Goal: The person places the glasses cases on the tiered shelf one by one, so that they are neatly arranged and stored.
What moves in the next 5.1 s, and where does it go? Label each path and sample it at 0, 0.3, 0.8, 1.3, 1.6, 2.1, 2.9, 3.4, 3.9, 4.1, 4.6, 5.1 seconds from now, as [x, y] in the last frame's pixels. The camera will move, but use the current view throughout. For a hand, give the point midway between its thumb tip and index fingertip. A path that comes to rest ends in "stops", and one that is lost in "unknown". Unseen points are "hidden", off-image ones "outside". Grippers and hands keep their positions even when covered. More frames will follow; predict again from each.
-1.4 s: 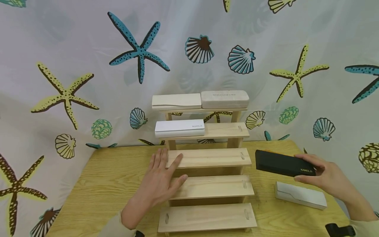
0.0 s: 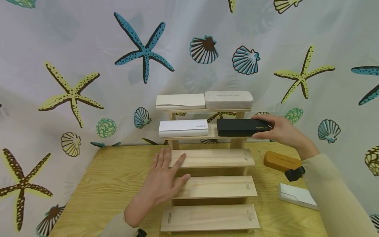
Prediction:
black glasses case: [244, 128] [240, 127] [236, 128] [234, 127] stops
right hand: [236, 126] [231, 125] [229, 125] [227, 125] [227, 125] [225, 125] [226, 124] [248, 127] [270, 151] [277, 161] [287, 178] [290, 186]

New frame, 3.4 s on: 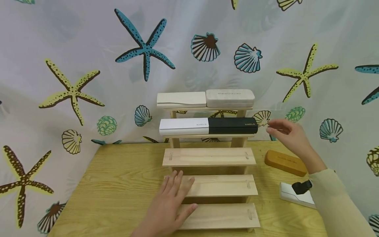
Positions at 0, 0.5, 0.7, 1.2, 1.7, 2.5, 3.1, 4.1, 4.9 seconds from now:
white glasses case with angled flap: [304, 197] [304, 197] [304, 197] [304, 197] [305, 196] [304, 197] [303, 196] [296, 175] [256, 160]
right hand: [250, 126] [271, 150] [277, 160] [288, 177] [291, 186] [291, 192] [293, 191] [288, 172] [251, 157]

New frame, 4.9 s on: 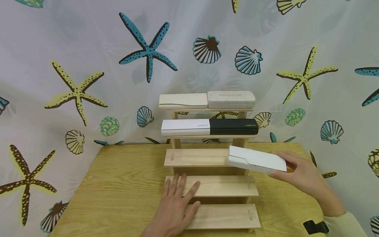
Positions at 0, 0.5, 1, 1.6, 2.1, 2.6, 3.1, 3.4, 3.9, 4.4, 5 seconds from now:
white glasses case with angled flap: [257, 160] [232, 156] [209, 157] [195, 156] [190, 154] stops
right hand: [252, 158] [229, 153] [209, 154] [198, 152] [192, 149] [192, 149] [198, 148] [213, 150] [250, 149] [268, 153] [276, 156]

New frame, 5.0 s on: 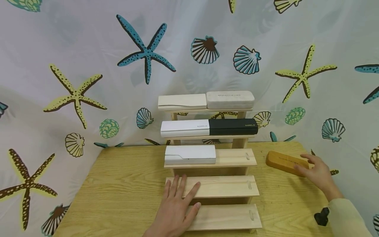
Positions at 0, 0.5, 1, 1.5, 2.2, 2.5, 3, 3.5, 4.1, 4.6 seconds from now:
orange-brown glasses case: [287, 163] [288, 163] [287, 163] [286, 162] [287, 159] [286, 154] [282, 152] [268, 152] [251, 153] [246, 153]
right hand: [276, 156] [277, 157] [277, 160] [278, 162] [276, 159] [275, 155] [273, 151] [260, 150] [246, 149] [240, 149]

